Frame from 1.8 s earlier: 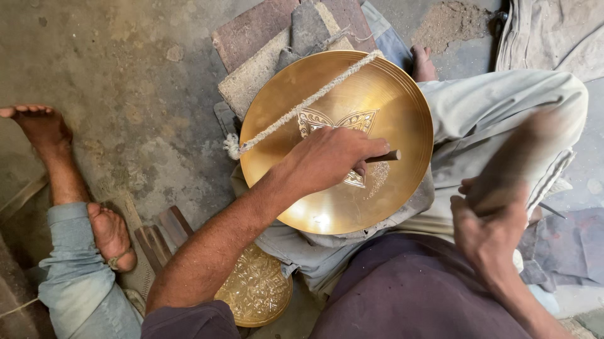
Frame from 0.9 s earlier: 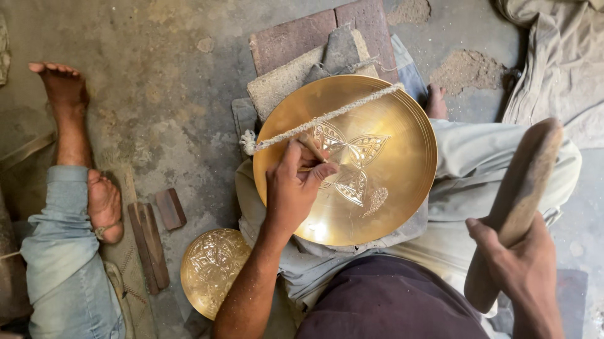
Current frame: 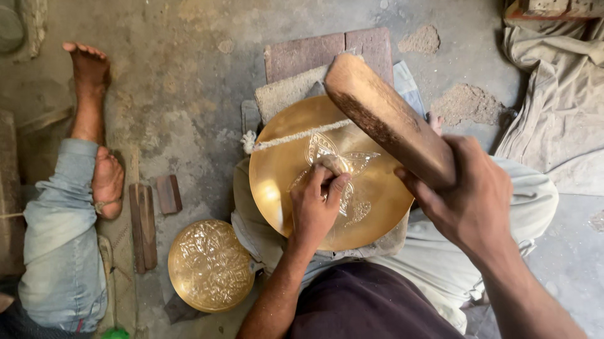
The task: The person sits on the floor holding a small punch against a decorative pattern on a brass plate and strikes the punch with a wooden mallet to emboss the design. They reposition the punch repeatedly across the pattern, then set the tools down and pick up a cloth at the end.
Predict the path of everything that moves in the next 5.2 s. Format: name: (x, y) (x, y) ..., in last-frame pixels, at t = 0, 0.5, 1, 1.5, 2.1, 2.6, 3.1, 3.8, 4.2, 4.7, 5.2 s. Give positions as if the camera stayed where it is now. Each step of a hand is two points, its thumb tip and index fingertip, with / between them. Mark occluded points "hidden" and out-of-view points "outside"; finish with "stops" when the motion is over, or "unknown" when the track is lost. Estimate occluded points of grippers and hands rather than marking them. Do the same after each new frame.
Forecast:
wooden mallet stick: (401, 130) (369, 135) (404, 101) (389, 108) (378, 130) (406, 150) (401, 150) (389, 159) (352, 133) (385, 158) (365, 137)
small metal punch: (331, 167) (338, 165) (340, 165) (339, 166) (322, 169) (322, 177) (326, 178) (322, 176) (321, 170) (331, 177) (334, 173)
left hand: (346, 173)/(336, 170) (351, 174)/(338, 169) (353, 175)/(341, 165) (351, 176)/(337, 173) (338, 176)/(326, 166) (339, 178)/(327, 180) (338, 177)/(327, 176) (337, 179)/(324, 180) (339, 180)/(325, 181) (342, 181)/(330, 176) (344, 183)/(334, 173)
right hand: (407, 175)/(442, 143) (406, 145)/(413, 128) (407, 148)/(418, 120) (410, 153)/(420, 128) (410, 164)/(423, 134) (378, 146)/(377, 131) (396, 150)/(392, 140) (394, 155)/(386, 138) (391, 163)/(388, 141) (400, 166)/(393, 147) (399, 176)/(400, 150)

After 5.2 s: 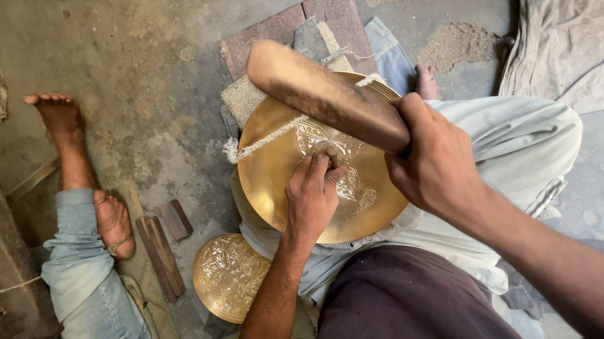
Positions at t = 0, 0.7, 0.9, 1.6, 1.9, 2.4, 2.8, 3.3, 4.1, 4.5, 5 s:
wooden mallet stick: (354, 113) (390, 149) (395, 153) (397, 140) (409, 140) (444, 138) (411, 158) (478, 144) (526, 160) (464, 150) (461, 130)
small metal punch: (332, 158) (337, 164) (340, 164) (347, 157) (351, 160) (362, 158) (366, 159) (371, 162) (383, 145) (383, 148) (379, 144)
left hand: (345, 166)/(331, 159) (343, 171)/(337, 149) (343, 171)/(340, 149) (338, 173)/(346, 150) (343, 172)/(352, 151) (344, 174)/(359, 149) (344, 173)/(360, 154) (342, 172)/(366, 155) (371, 157)/(386, 136) (365, 158)/(385, 144) (367, 157)/(381, 132)
right hand: (401, 146)/(395, 118) (410, 160)/(408, 133) (412, 170)/(420, 137) (419, 174)/(433, 143) (412, 176)/(434, 140) (420, 181)/(449, 151) (418, 193)/(443, 168) (421, 202)/(455, 179) (472, 216)/(510, 180) (440, 207)/(475, 167) (444, 186)/(473, 149)

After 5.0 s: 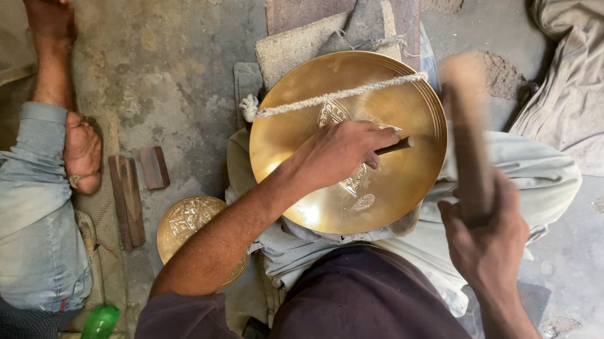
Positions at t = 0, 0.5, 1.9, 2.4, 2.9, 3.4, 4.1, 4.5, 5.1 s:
wooden mallet stick: (472, 155) (419, 135) (529, 123) (436, 126) (439, 137) (452, 112) (457, 112) (448, 125) (425, 149)
small metal punch: (393, 147) (353, 146) (373, 139) (360, 138) (364, 140) (363, 141) (358, 142) (361, 142) (362, 148)
left hand: (376, 157)/(398, 136) (364, 150)/(353, 135) (360, 152)/(374, 133) (364, 154)/(362, 128) (366, 158)/(364, 132) (359, 158)/(360, 134) (360, 157)/(359, 133) (361, 157)/(363, 133) (363, 160)/(367, 139)
right hand: (439, 205)/(477, 177) (463, 148)/(441, 108) (460, 175)/(495, 160) (457, 151)/(464, 118) (465, 166)/(470, 132) (455, 152)/(469, 124) (462, 165)/(483, 131) (463, 164)/(479, 126) (460, 164)/(471, 131)

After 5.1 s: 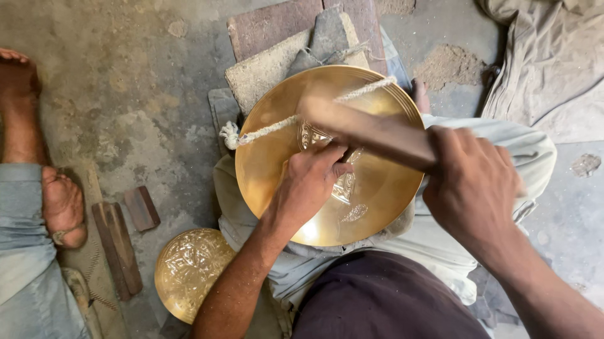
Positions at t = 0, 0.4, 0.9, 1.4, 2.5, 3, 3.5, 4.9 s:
wooden mallet stick: (408, 146) (417, 142) (416, 139) (476, 97) (430, 129) (433, 132) (446, 135) (517, 161)
small metal punch: (347, 154) (353, 152) (356, 150) (363, 145) (367, 146) (369, 147) (368, 151) (256, 224)
left hand: (350, 166)/(350, 145) (348, 160)/(354, 139) (350, 163)/(355, 140) (355, 161)/(357, 140) (365, 169)/(360, 141) (363, 167)/(364, 137) (359, 168)/(365, 144) (272, 221)/(258, 213)
right hand: (443, 154)/(447, 122) (445, 151)/(444, 119) (448, 153)/(447, 127) (441, 152)/(464, 115) (455, 155)/(452, 131) (456, 154)/(452, 127) (453, 166)/(460, 140) (481, 169)/(491, 166)

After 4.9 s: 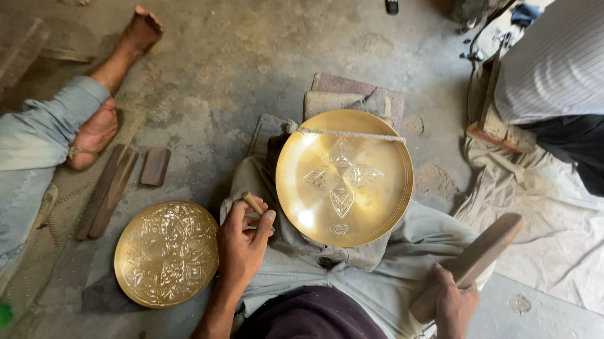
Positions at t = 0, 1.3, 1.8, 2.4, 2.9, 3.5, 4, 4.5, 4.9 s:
wooden mallet stick: (468, 268) (433, 165) (465, 228) (426, 204) (434, 201) (428, 211) (432, 207) (430, 202) (437, 171)
small metal punch: (258, 209) (308, 156) (366, 170) (364, 175) (362, 178) (355, 175) (347, 174) stops
left hand: (272, 211)/(262, 203) (326, 167)/(320, 162) (365, 182)/(366, 164) (357, 183)/(365, 171) (355, 184)/(365, 172) (351, 182)/(357, 172) (347, 181)/(349, 173) stops
right hand: (439, 264)/(447, 267) (405, 190)/(424, 182) (432, 241)/(450, 245) (436, 225)/(435, 196) (420, 222)/(436, 201) (430, 217)/(427, 198) (434, 202)/(428, 186) (431, 202)/(422, 185) (422, 198)/(435, 183)

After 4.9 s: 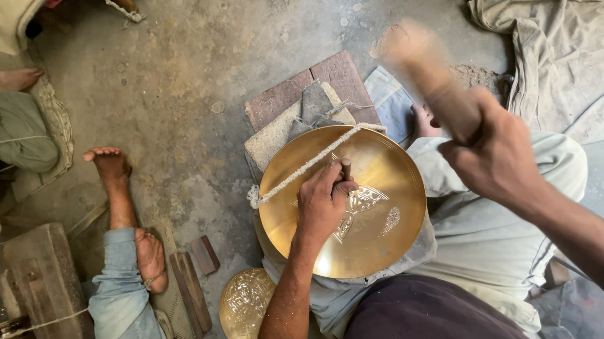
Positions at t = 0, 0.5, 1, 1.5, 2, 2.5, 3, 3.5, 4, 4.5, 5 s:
wooden mallet stick: (448, 99) (433, 102) (438, 121) (446, 121) (450, 123) (441, 130) (434, 146) (449, 145) (415, 121) (382, 89) (403, 82)
small metal punch: (346, 171) (343, 174) (341, 176) (338, 180) (339, 186) (337, 192) (337, 197) (329, 173) (335, 172) (339, 170) (344, 169)
left hand: (357, 180)/(347, 166) (351, 180)/(344, 173) (355, 182)/(344, 178) (352, 186)/(343, 187) (351, 188)/(342, 192) (347, 192)/(341, 195) (348, 196)/(339, 200) (340, 174)/(331, 171) (351, 172)/(342, 180) (356, 173)/(348, 179) (361, 173)/(348, 180)
right hand: (448, 141)/(454, 113) (456, 127)/(443, 96) (450, 123)/(420, 103) (429, 123)/(408, 112) (427, 126)/(412, 112) (418, 138)/(407, 124) (414, 152)/(397, 135) (491, 150)/(469, 121) (428, 116)/(409, 92) (429, 104)/(417, 94) (434, 103)/(408, 95)

